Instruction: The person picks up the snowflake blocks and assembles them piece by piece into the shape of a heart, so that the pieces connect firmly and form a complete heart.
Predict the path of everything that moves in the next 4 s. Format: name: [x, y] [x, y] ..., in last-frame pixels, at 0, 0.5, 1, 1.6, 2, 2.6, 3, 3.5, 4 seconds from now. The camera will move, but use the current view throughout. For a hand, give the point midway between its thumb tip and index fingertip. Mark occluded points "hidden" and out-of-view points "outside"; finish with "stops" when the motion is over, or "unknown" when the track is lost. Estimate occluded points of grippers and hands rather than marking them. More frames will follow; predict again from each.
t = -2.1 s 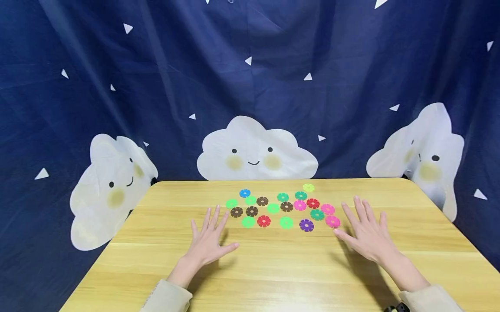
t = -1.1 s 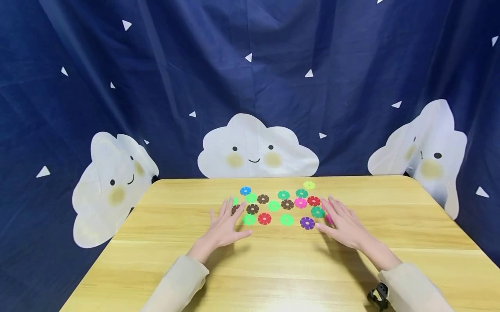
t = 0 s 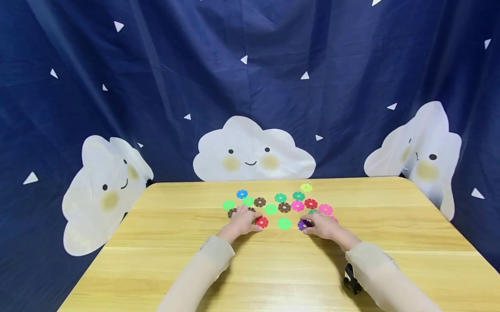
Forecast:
red snowflake block: [262, 223] [262, 223] [268, 219] [277, 221] [277, 220] [278, 221] [278, 222] [280, 215] [268, 212]
purple snowflake block: [305, 225] [307, 225] [303, 215] [294, 216] [294, 217] [290, 219] [289, 220] [290, 214] [279, 217]
left hand: [261, 224] [262, 226] [269, 218] [277, 217] [276, 217] [279, 219] [279, 220] [280, 211] [268, 208]
right hand: [301, 227] [303, 224] [300, 215] [295, 217] [296, 219] [294, 222] [290, 221] [292, 217] [288, 214]

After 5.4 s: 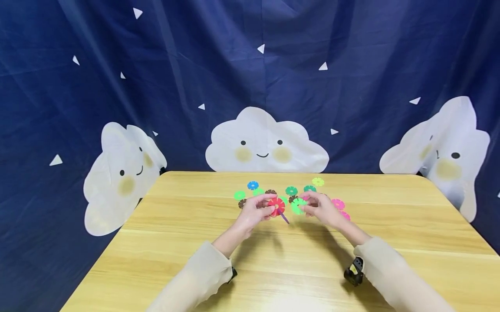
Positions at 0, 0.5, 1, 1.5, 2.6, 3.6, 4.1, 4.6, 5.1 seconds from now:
red snowflake block: [277, 206] [280, 207] [283, 209] [284, 212] [274, 203] [282, 210] [279, 214] [277, 216] [275, 216]
purple snowflake block: [284, 218] [288, 219] [290, 221] [291, 223] [286, 206] [294, 206] [291, 208] [287, 209] [286, 210]
light green snowflake block: [299, 206] [299, 200] [297, 200] [295, 202] [277, 191] hidden hidden hidden hidden
left hand: [275, 203] [278, 205] [281, 206] [284, 209] [272, 202] [296, 208] [293, 209] [288, 210] [287, 211]
right hand: [298, 204] [300, 199] [299, 201] [297, 203] [295, 208] [298, 210] [306, 207] [338, 212] [342, 219]

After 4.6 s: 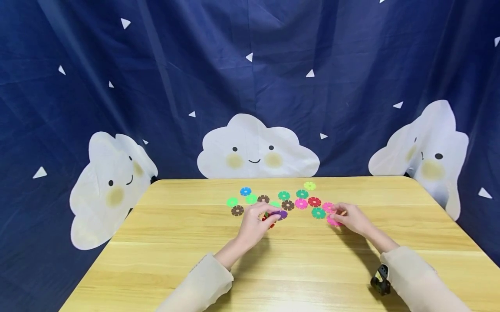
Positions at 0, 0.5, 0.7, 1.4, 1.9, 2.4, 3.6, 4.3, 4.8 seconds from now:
red snowflake block: [269, 221] [267, 221] [267, 221] [272, 218] [275, 219] [275, 221] hidden [284, 221] [287, 230]
purple snowflake block: [279, 214] [278, 214] [278, 214] [283, 211] [285, 210] [282, 211] [285, 209] [291, 211] [292, 218]
pink snowflake block: [334, 220] [332, 219] [326, 217] [300, 208] [297, 208] [295, 208] [291, 208] [296, 203] [293, 208]
left hand: [280, 215] [279, 215] [278, 214] [283, 213] [282, 210] [281, 213] [283, 210] [281, 200] [285, 200]
right hand: [330, 214] [333, 222] [324, 216] [298, 208] [295, 205] [295, 204] [291, 205] [302, 199] [297, 203]

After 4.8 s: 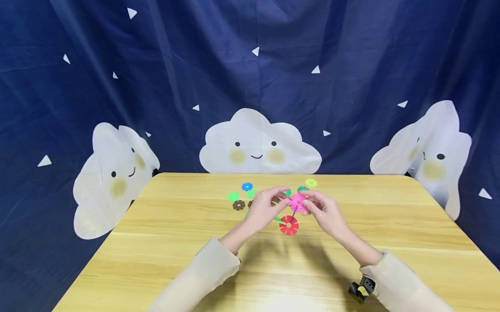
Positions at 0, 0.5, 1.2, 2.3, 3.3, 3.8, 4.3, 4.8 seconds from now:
red snowflake block: [289, 225] [287, 231] [275, 227] [277, 228] [282, 230] [285, 231] [288, 236] [289, 233]
purple snowflake block: [295, 213] [290, 218] [278, 215] [279, 217] [283, 218] [285, 218] stops
light green snowflake block: [277, 219] [276, 228] [265, 224] [267, 226] [270, 228] [272, 230] [274, 235] [275, 235]
pink snowflake block: [298, 203] [295, 207] [281, 204] [280, 205] [284, 205] stops
teal snowflake block: hidden hidden [318, 209] [317, 212] [301, 203] [299, 204] [297, 208] [296, 203]
left hand: [289, 195] [293, 201] [281, 200] [279, 202] [283, 202] [284, 202] [288, 206] [283, 205]
right hand: [300, 199] [297, 200] [319, 207] [317, 214] [301, 205] [298, 205] [298, 210] [297, 205]

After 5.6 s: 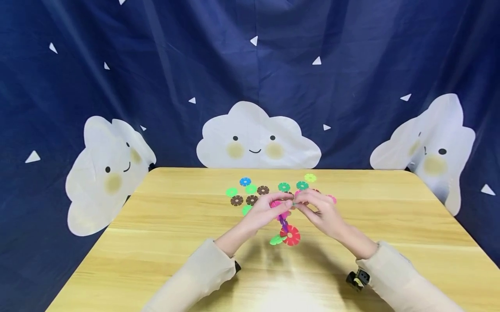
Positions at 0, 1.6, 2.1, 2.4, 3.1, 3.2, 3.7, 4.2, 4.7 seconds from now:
red snowflake block: [290, 235] [275, 227] [276, 228] [276, 228] [272, 228] [273, 228] [279, 231] stops
purple snowflake block: [284, 223] [270, 222] [271, 223] [271, 223] [267, 223] [268, 223] [274, 225] stops
light green snowflake block: [277, 240] [263, 232] [264, 233] [264, 233] [260, 233] [261, 232] [266, 235] stops
pink snowflake block: [279, 208] [263, 206] [263, 206] [263, 206] [261, 206] [262, 206] [268, 207] stops
teal snowflake block: [294, 205] [274, 204] [275, 204] [275, 204] [273, 204] [274, 204] [278, 207] stops
pink snowflake block: [331, 199] [328, 208] [326, 209] [325, 209] [304, 199] [299, 199] [291, 200] stops
left hand: [291, 200] [277, 206] [279, 207] [278, 207] [276, 207] [277, 207] [283, 208] [286, 205] [278, 194]
right hand: [293, 207] [327, 214] [324, 213] [323, 212] [302, 197] [297, 197] [289, 201] [289, 199] [292, 197]

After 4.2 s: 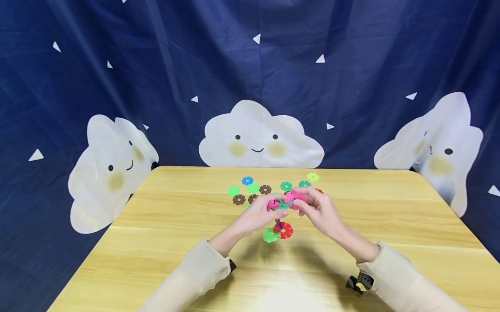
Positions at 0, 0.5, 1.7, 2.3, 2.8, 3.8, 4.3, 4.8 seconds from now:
red snowflake block: [284, 231] [283, 231] [302, 230] [292, 230] [287, 232] [293, 231] stops
purple snowflake block: [279, 224] [278, 222] [291, 226] [282, 225] [277, 226] [283, 225] stops
light green snowflake block: [271, 235] [271, 238] [298, 243] [287, 242] [281, 243] [286, 243] stops
pink snowflake block: [273, 206] [272, 209] [279, 220] [270, 218] [265, 219] [271, 218] stops
teal snowflake block: [284, 205] [283, 205] [283, 210] [276, 207] [271, 208] [277, 207] stops
pink snowflake block: [295, 199] [294, 199] [290, 197] [282, 196] [277, 197] [284, 197] stops
pink snowflake block: [303, 195] [303, 195] [303, 195] [303, 195] [301, 199] [311, 204] [306, 202] [305, 195]
left hand: [288, 205] [280, 193] [286, 194] [282, 193] [278, 193] [285, 194] stops
right hand: [291, 199] [294, 197] [292, 195] [301, 192] [299, 202] [307, 211] [302, 201] [303, 193]

